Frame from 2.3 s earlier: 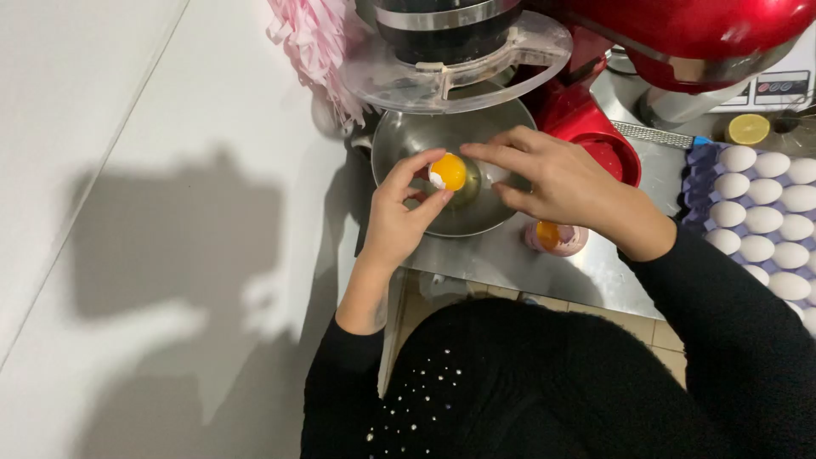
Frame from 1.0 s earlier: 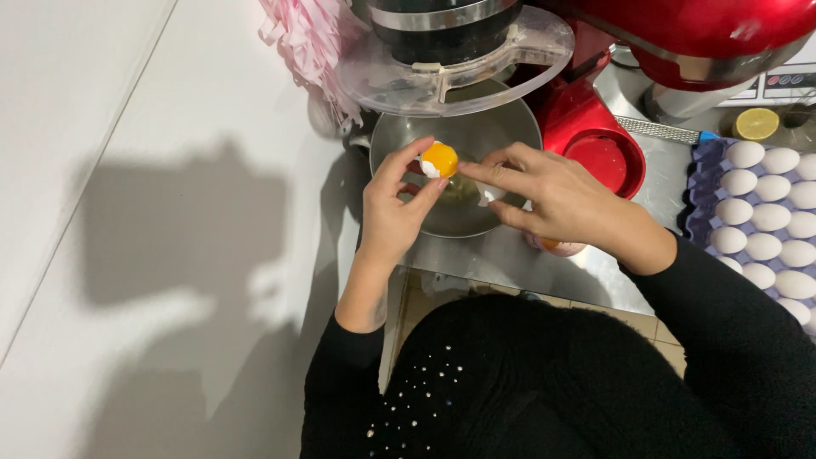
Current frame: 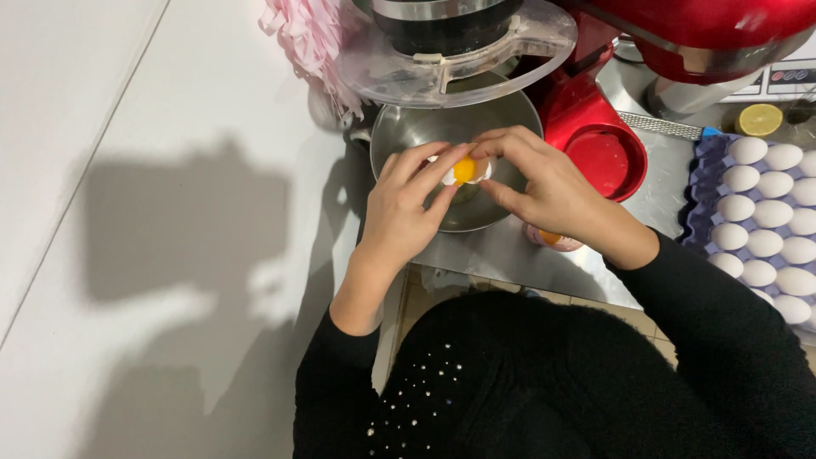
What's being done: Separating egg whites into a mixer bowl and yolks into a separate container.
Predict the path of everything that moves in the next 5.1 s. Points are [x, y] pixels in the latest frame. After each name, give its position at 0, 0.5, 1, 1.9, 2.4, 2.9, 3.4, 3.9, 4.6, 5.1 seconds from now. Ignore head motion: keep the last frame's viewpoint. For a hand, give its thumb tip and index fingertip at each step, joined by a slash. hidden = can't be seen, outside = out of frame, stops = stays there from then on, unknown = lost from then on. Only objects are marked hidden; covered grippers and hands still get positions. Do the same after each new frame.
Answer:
white eggshell half: [450, 173] [441, 170] [456, 167] [464, 194] [460, 182] [540, 209] [633, 229] [814, 284] [804, 284] [804, 284]
white eggshell half: [478, 170] [482, 160] [500, 156] [504, 143] [538, 162] [597, 235] [644, 236] [808, 285] stops
white egg: hidden hidden hidden hidden hidden hidden outside outside outside [658, 191]
left hand: [453, 186]/[465, 145] [443, 184]/[455, 139] [465, 185]/[468, 137] [478, 208]/[470, 149] [472, 199]/[468, 147] [544, 229]/[547, 183] [632, 248]/[650, 200] [670, 268]/[676, 211] [608, 219]/[614, 181] [435, 186]/[428, 156]
right hand: [484, 189]/[477, 153] [492, 186]/[487, 150] [505, 181]/[503, 146] [507, 169]/[513, 136] [546, 190]/[556, 157] [595, 258]/[588, 228] [634, 259]/[655, 213] [790, 290]/outside [783, 269]/[811, 255] [650, 206]/[654, 170]

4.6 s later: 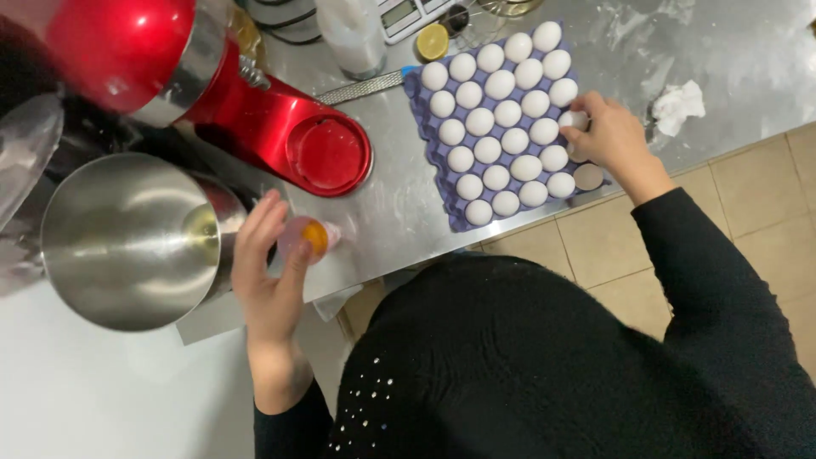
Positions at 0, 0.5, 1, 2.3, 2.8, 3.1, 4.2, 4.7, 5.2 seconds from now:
white egg: [574, 121] [314, 199] [121, 269] [58, 306] [76, 298] [81, 295] [67, 297] [53, 303] [77, 288]
white eggshell half: hidden hidden hidden hidden hidden hidden hidden [117, 265] [81, 304]
left hand: [310, 239]/[283, 208] [139, 314]/[102, 300] [132, 333]/[107, 316] [166, 267]/[129, 240] [178, 259]/[151, 233] [172, 263]/[149, 234] [146, 268]/[129, 235] [121, 278]/[114, 242] [108, 309]/[69, 276]
right hand: [562, 134]/[575, 109] [377, 181]/[359, 148] [227, 223]/[204, 205] [186, 258]/[156, 229] [176, 262]/[155, 235] [181, 258]/[173, 229] [183, 250]/[169, 229] [183, 245]/[155, 229] [187, 238]/[151, 217]

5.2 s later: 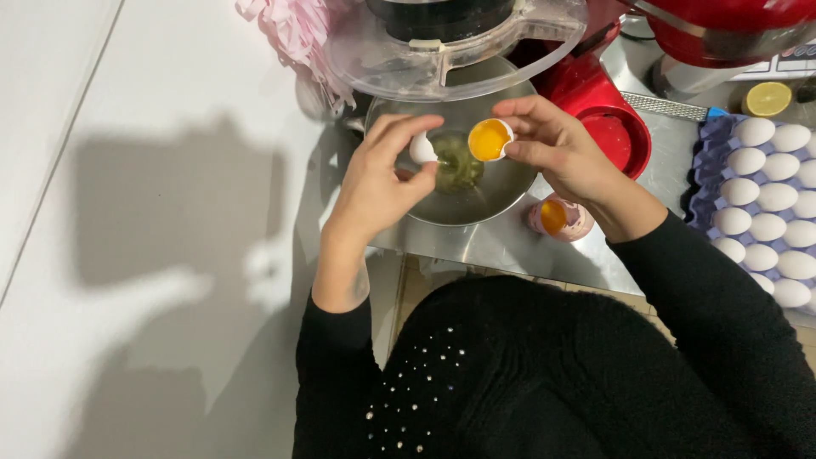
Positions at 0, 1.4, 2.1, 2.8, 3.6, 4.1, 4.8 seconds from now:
white egg: [491, 140] [497, 152] [534, 122] [488, 158] [499, 146] [514, 142] [513, 133]
white eggshell half: [422, 149] [465, 163] [448, 154] [452, 164] [435, 145] [463, 152] [466, 148]
left hand: [434, 168]/[441, 120] [471, 181]/[461, 142] [451, 176]/[435, 131] [450, 181]/[452, 135] [447, 162]/[449, 109] [466, 168]/[479, 122] [475, 166]/[481, 112]
right hand: [513, 150]/[498, 113] [492, 174]/[488, 133] [533, 147]/[509, 119] [496, 181]/[490, 146] [507, 169]/[508, 131] [520, 164]/[518, 127] [524, 153]/[529, 116]

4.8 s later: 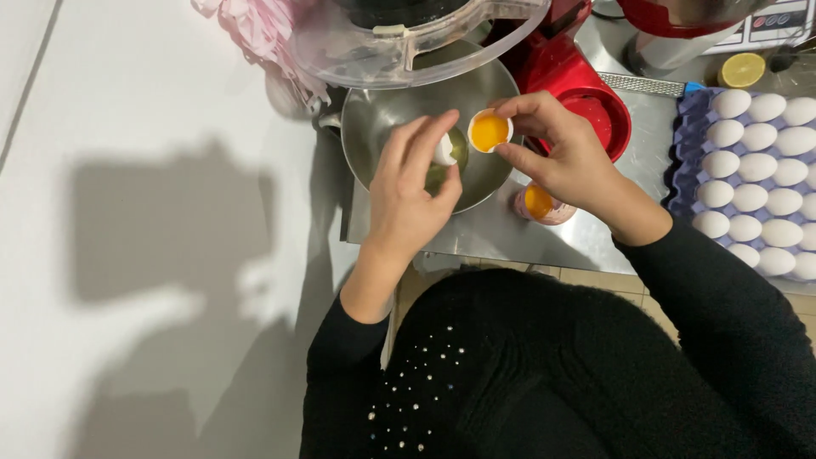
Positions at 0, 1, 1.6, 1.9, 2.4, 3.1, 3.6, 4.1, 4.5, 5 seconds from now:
white egg: [490, 131] [515, 121] [572, 188] [597, 203] [750, 221] outside stops
white eggshell half: [444, 150] [431, 175] [520, 193] [575, 199] [750, 221] outside stops
white egg: hidden hidden hidden outside outside outside [743, 147] [537, 112] [553, 119] [540, 121]
left hand: [453, 168]/[452, 115] [440, 189]/[447, 149] [518, 208]/[526, 173] [573, 216]/[587, 177] [705, 259]/[715, 181] [627, 201]/[635, 153] [434, 175]/[427, 148] [425, 186]/[422, 163] [432, 180]/[429, 158] [454, 178]/[452, 152]
right hand: [501, 151]/[502, 113] [517, 144]/[527, 103] [574, 207]/[570, 178] [590, 224]/[589, 194] [741, 242]/[774, 208] [805, 190]/outside [771, 149]/[756, 129] [540, 135]/[555, 105] [549, 139]/[569, 114] [536, 146]/[555, 127]

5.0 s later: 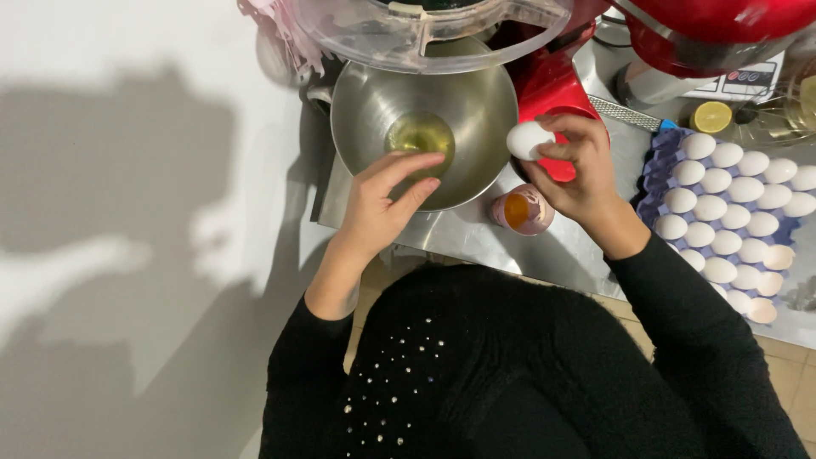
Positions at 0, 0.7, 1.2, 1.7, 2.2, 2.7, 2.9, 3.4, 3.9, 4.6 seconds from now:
white egg: [530, 140] [451, 143] [442, 143] [439, 137] [440, 134] [442, 135] [445, 138] [460, 125] [479, 134] [490, 141]
white eggshell half: hidden hidden hidden hidden hidden [427, 121] [418, 124] [414, 145] [450, 158] [458, 158]
left hand: [436, 184]/[437, 157] [449, 159]/[445, 121] [445, 153]/[438, 117] [441, 146]/[436, 123] [435, 143]/[429, 113] [427, 127]/[429, 101] [409, 120]/[425, 102] [409, 168]/[415, 123] [445, 180]/[446, 150] [452, 178]/[452, 150]
right hand: [522, 164]/[545, 148] [458, 166]/[459, 125] [451, 164]/[446, 124] [446, 158]/[443, 120] [452, 155]/[446, 116] [456, 152]/[456, 122] [460, 152]/[456, 123] [470, 144]/[475, 109] [481, 158]/[496, 118] [481, 164]/[500, 127]

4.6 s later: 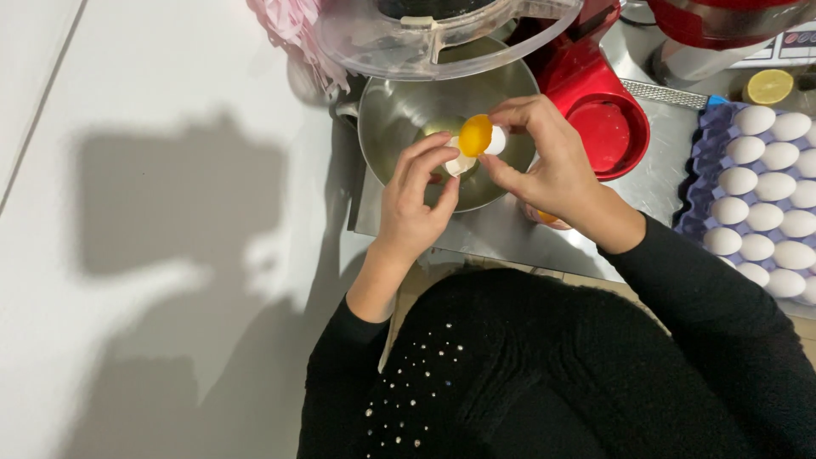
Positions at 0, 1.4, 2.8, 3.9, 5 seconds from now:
white egg: [488, 138] [485, 122] [476, 138] [489, 131] [581, 195]
white eggshell half: [459, 157] [441, 155] [447, 158] [410, 145] [453, 155]
left hand: [457, 177]/[452, 150] [441, 178]/[427, 144] [439, 176]/[439, 137] [420, 163]/[421, 121] [446, 170]/[464, 134]
right hand: [484, 161]/[498, 122] [498, 153]/[487, 117] [483, 168]/[480, 131] [492, 158]/[504, 125] [578, 217]/[568, 191]

